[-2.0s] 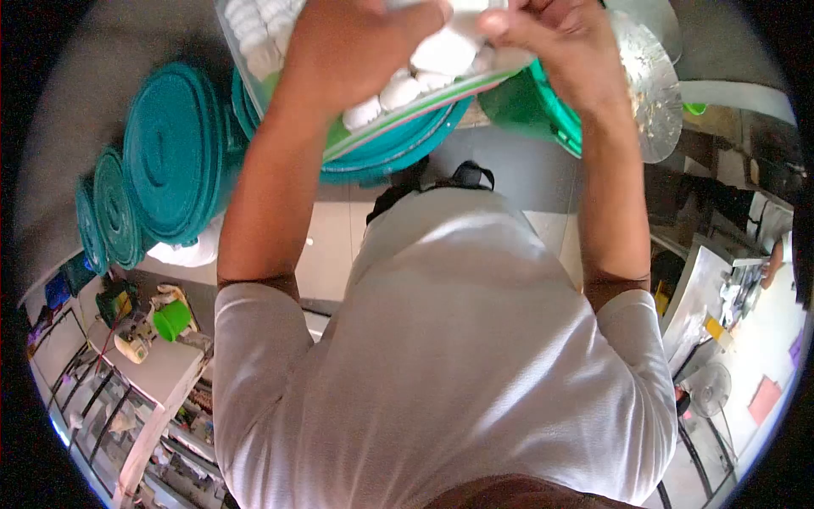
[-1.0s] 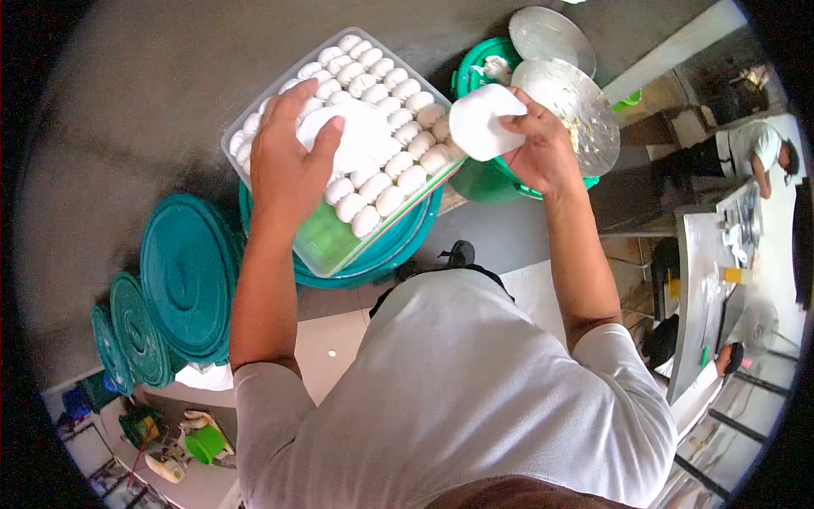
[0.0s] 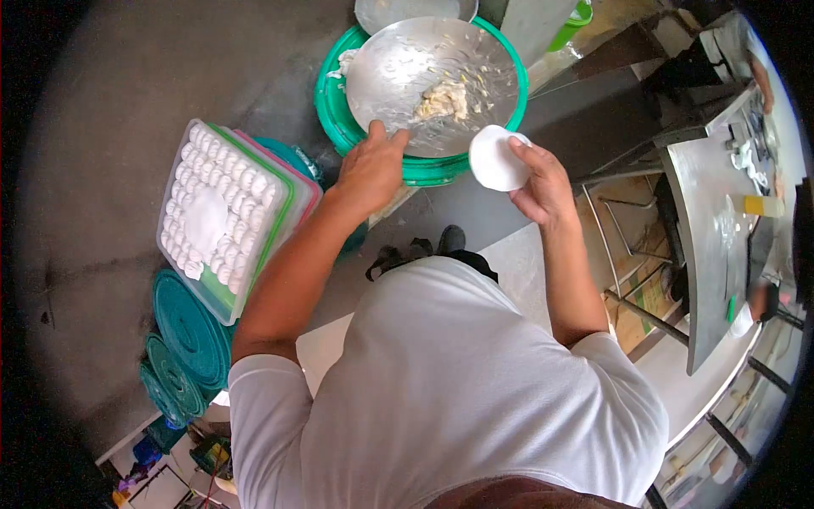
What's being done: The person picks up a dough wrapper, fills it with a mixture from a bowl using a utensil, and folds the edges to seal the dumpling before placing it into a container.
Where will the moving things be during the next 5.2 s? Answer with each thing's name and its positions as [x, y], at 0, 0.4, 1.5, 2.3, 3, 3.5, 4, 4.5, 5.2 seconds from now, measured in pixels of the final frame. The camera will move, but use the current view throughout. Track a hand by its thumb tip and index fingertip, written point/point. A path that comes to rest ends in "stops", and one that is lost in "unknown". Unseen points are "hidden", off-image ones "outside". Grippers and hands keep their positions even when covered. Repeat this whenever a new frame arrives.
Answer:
white dough wrapper (dumpling): [499, 158] [525, 154] [513, 136] [517, 147] [524, 145] [467, 128] [402, 163] [301, 260] [228, 312]
flat metal spatula: [417, 122] [436, 117] [477, 144] [486, 144] [455, 139] [378, 145] stops
left hand: [397, 153]/[399, 131] [398, 125]/[418, 114] [427, 167]/[441, 150] [432, 174]/[453, 153] [420, 153]/[441, 139] [448, 123]/[456, 118] [422, 187]/[404, 139] [319, 275]/[304, 233] [243, 324]/[230, 293]
right hand: [513, 138]/[496, 137] [550, 131]/[526, 135] [531, 117]/[509, 116] [540, 127]/[516, 128] [538, 124]/[516, 125] [468, 156]/[458, 118] [441, 183]/[437, 118] [354, 272]/[345, 217] [249, 316]/[241, 309]

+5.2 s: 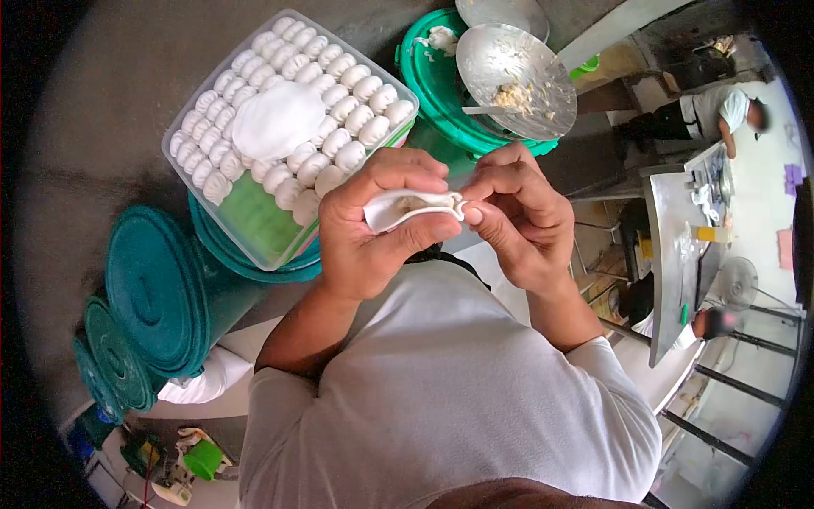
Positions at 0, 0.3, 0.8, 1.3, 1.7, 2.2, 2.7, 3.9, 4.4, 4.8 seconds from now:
white dough wrapper (dumpling): [412, 207] [405, 209] [502, 206] [572, 182] [583, 182] [577, 184] [580, 190] [445, 175] [172, 270] [173, 283]
left hand: [454, 221]/[441, 175] [437, 224]/[424, 181] [521, 226]/[517, 187] [585, 196]/[579, 163] [591, 195]/[585, 165] [579, 186]/[557, 163] [571, 180]/[561, 164] [451, 183]/[434, 142] [173, 273]/[151, 257] [177, 290]/[157, 273]
right hand: [465, 211]/[463, 198] [456, 220]/[452, 204] [536, 212]/[543, 194] [588, 195]/[596, 184] [598, 188]/[602, 176] [589, 198]/[590, 180] [597, 196]/[594, 178] [456, 153]/[454, 163] [247, 166]/[213, 110] [207, 182]/[177, 160]

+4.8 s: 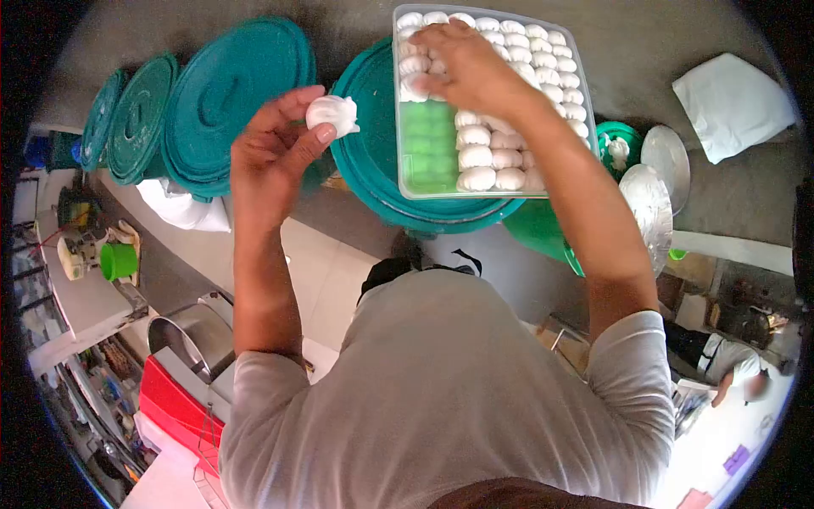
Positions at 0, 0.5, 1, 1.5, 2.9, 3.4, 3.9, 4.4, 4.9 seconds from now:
white dough wrapper (dumpling): [332, 116] [393, 96] [448, 104] [457, 102] hidden hidden hidden hidden hidden
white dough wrapper (dumpling): hidden hidden hidden hidden [554, 101] [569, 128] [562, 140] [563, 141] [573, 143]
stack of round white dough wrappers: [511, 84] [511, 84] [511, 84] [511, 84] [540, 98] [552, 121] [545, 131] [542, 133] [549, 131]
left hand: [332, 126]/[323, 90] [389, 105]/[387, 72] [438, 109]/[451, 85] [442, 110]/[459, 83] [555, 89]/[562, 69] [569, 106]/[580, 86] [561, 122]/[578, 102] [558, 116]/[576, 95] [558, 113]/[579, 94]
right hand: [424, 77]/[418, 35] [468, 123]/[469, 119] [470, 128]/[472, 121] [476, 140]/[465, 120] [554, 107]/[570, 113] [578, 142]/[594, 130] [578, 146]/[590, 134] [575, 144]/[580, 134] [590, 150]/[587, 143]

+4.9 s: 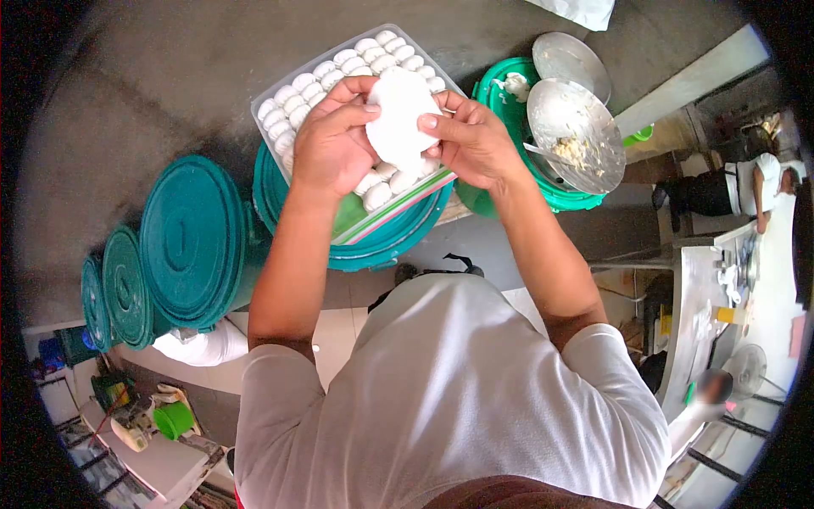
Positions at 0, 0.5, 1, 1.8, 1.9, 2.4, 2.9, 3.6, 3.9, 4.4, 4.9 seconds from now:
white dough wrapper (dumpling): [407, 118] [549, 132] [627, 200] [617, 212] [617, 211] [612, 203] [609, 206] [617, 205] [619, 206] [614, 207] [623, 203]
stack of round white dough wrappers: [398, 121] [378, 107] [388, 119] stops
flat metal spatula: [547, 154] [568, 154] [580, 154] [584, 156] [581, 163] [609, 193] [575, 170] [612, 200] [625, 205] [608, 208] [615, 203]
left hand: [371, 108]/[380, 79] [350, 92]/[357, 72] [555, 164]/[561, 152] [562, 157]/[564, 156] [558, 160]/[563, 154] [589, 185]/[593, 183] [559, 161]/[563, 161] [592, 201]/[594, 197] [606, 197]/[613, 195] [589, 213]/[597, 205] [602, 199]/[605, 196]
right hand: [428, 112]/[426, 107] [595, 120]/[558, 106] [646, 196]/[630, 186] [634, 202]/[619, 202] [634, 200]/[620, 199] [626, 194]/[613, 189] [626, 195]/[613, 191] [635, 195]/[618, 190] [636, 200]/[621, 193] [633, 197]/[617, 190] [647, 195]/[624, 188]

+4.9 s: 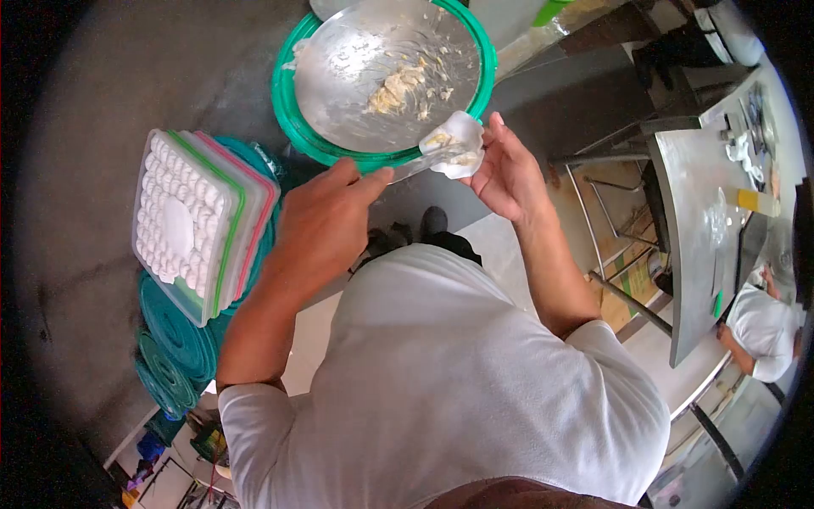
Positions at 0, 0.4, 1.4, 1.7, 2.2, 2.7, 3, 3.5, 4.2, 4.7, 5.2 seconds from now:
white dough wrapper (dumpling): [455, 145] [461, 148] [233, 281] [193, 319] [178, 343] [196, 365] [207, 370] [208, 351] [193, 335] [181, 336] [186, 344]
flat metal spatula: [421, 164] [382, 136] [330, 112] stops
left hand: [359, 193]/[381, 174] [341, 162]/[355, 140] [266, 291]/[224, 243] [220, 323]/[180, 294] [189, 351]/[161, 329] [216, 368]/[184, 351] [233, 374]/[193, 355] [225, 354]/[193, 341] [196, 339]/[183, 326] [181, 338]/[171, 328] [180, 339]/[173, 327]
right hand: [500, 111]/[457, 116] [484, 126]/[458, 124] [257, 297]/[230, 218] [209, 330]/[179, 268] [194, 338]/[181, 333] [201, 358]/[185, 355] [209, 364]/[195, 361] [223, 347]/[209, 343] [202, 336]/[191, 330] [183, 335]/[175, 324] [186, 343]/[179, 336]

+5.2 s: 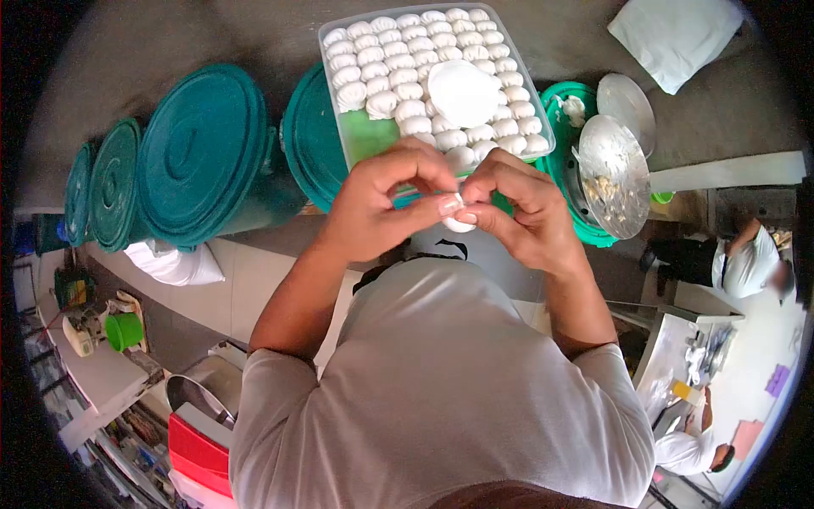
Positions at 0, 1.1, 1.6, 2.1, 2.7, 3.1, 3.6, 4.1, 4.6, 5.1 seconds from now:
white dough wrapper (dumpling): [458, 213] [413, 148] [506, 149] [541, 160] [316, 76] [343, 100] [362, 113] [354, 114] [354, 114] hidden
left hand: [450, 197]/[457, 176] [420, 157]/[417, 125] [499, 153]/[499, 111] [531, 154]/[533, 125] [322, 85]/[304, 54] [342, 111]/[331, 81] [349, 111]/[355, 93] [333, 88]/[311, 42] [390, 77]/[387, 58] [440, 57]/[443, 56]
right hand: [462, 212]/[466, 196] [435, 129]/[444, 155] [532, 142]/[533, 157] [579, 158]/[563, 172] [448, 68]/[459, 65] [372, 103]/[361, 60] [379, 101]/[377, 57] [363, 114]/[355, 52] [473, 61]/[468, 52] [477, 62]/[476, 54]

